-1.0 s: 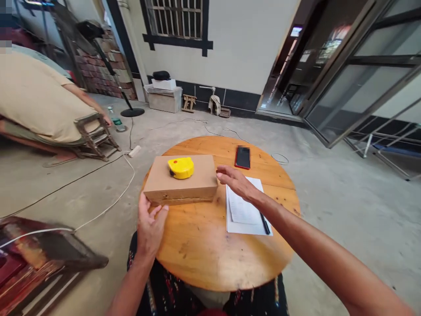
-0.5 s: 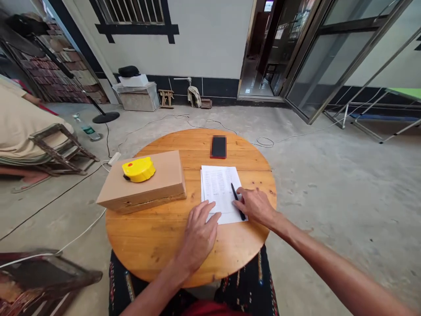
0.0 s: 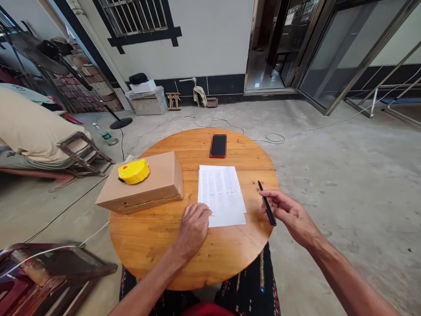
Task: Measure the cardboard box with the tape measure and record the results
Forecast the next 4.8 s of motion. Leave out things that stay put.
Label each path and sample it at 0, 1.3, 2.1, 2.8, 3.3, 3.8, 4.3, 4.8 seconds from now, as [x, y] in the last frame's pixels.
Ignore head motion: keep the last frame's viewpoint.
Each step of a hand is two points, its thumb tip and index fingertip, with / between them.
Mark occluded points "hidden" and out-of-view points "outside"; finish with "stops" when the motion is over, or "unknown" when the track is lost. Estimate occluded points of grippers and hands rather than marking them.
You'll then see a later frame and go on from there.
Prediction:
black pen: [266, 203] [237, 205] [243, 207] [238, 208] stops
left hand: [205, 215]/[213, 215] [222, 236]/[229, 222] [227, 234]/[231, 219] stops
right hand: [266, 204]/[260, 196] [235, 203]/[233, 198] [232, 203]/[232, 207] [230, 206]/[228, 210] stops

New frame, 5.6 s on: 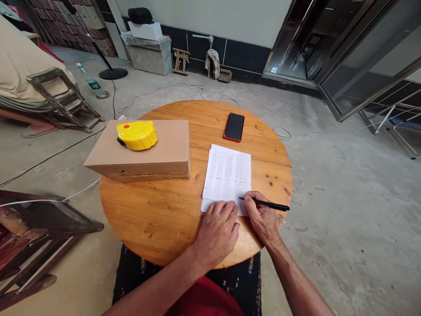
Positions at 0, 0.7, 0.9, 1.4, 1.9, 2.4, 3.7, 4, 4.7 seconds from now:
black pen: [264, 203] [262, 203] [262, 203] [263, 204] [266, 204] [264, 205] [265, 204] [265, 203] [280, 208]
right hand: [248, 196]/[244, 201] [246, 197]/[242, 201] [246, 197]/[242, 201] [246, 198]/[242, 202] [249, 197]/[245, 201] [248, 197]/[244, 202] [249, 196]/[245, 201] [249, 196]/[246, 201] [259, 195]/[256, 194]

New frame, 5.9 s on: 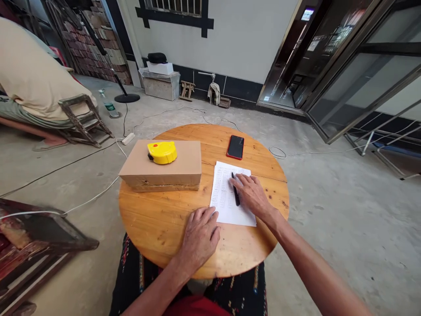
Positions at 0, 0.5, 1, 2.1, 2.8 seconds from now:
left hand: [216, 226]/[220, 214] [216, 226]/[221, 216] [216, 228]/[220, 219] [211, 223]/[219, 220] [156, 216]/[164, 205]
right hand: [244, 188]/[232, 181] [264, 264]/[257, 252] [260, 268]/[253, 254] [227, 217]/[216, 211] [217, 202]/[211, 194]

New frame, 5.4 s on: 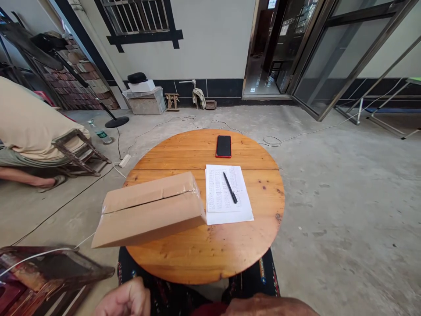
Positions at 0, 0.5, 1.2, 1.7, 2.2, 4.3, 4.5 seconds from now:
brown cardboard box: [151, 209] [151, 209] [166, 212] [162, 208] [161, 208] [155, 208] [152, 210]
yellow tape measure: hidden hidden [213, 177] [205, 171] [218, 173] hidden [203, 293]

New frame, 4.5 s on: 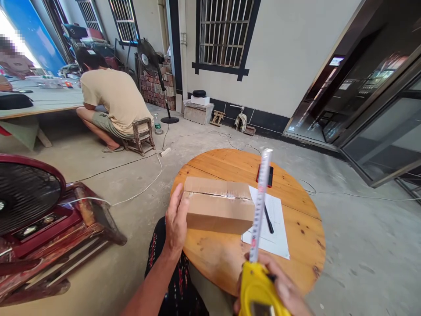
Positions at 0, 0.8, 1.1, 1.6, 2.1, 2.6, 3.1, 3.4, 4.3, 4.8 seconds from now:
brown cardboard box: [218, 205] [211, 195] [211, 195] [213, 197] [213, 196] [213, 195] [217, 189] stops
yellow tape measure: [261, 294] [258, 211] [236, 259] [231, 259] [225, 259] [225, 260] [249, 297] [252, 281] [216, 173] [216, 173]
left hand: [184, 199]/[181, 185] [182, 205]/[176, 192] [182, 206]/[177, 194] [187, 207]/[183, 198] [188, 208]/[183, 200] [188, 208]/[181, 198] [170, 207]/[168, 195] [199, 241]/[197, 230] [199, 244]/[202, 231] [213, 218]/[211, 207]
right hand: [279, 266]/[252, 251] [263, 196]/[252, 193] [238, 228]/[224, 239] unknown

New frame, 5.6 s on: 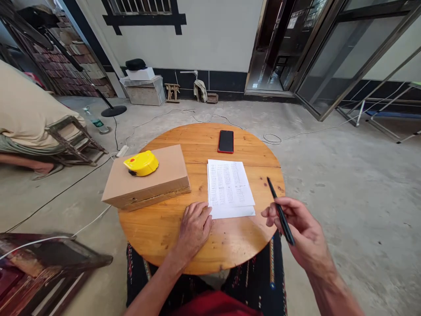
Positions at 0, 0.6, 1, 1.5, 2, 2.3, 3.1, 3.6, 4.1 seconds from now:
black pen: [280, 211] [327, 243] [243, 228] [235, 207] [235, 208] stops
right hand: [278, 216]/[278, 201] [316, 231]/[301, 215] [227, 217]/[220, 216] [221, 199]/[217, 196] [217, 203]/[215, 207] stops

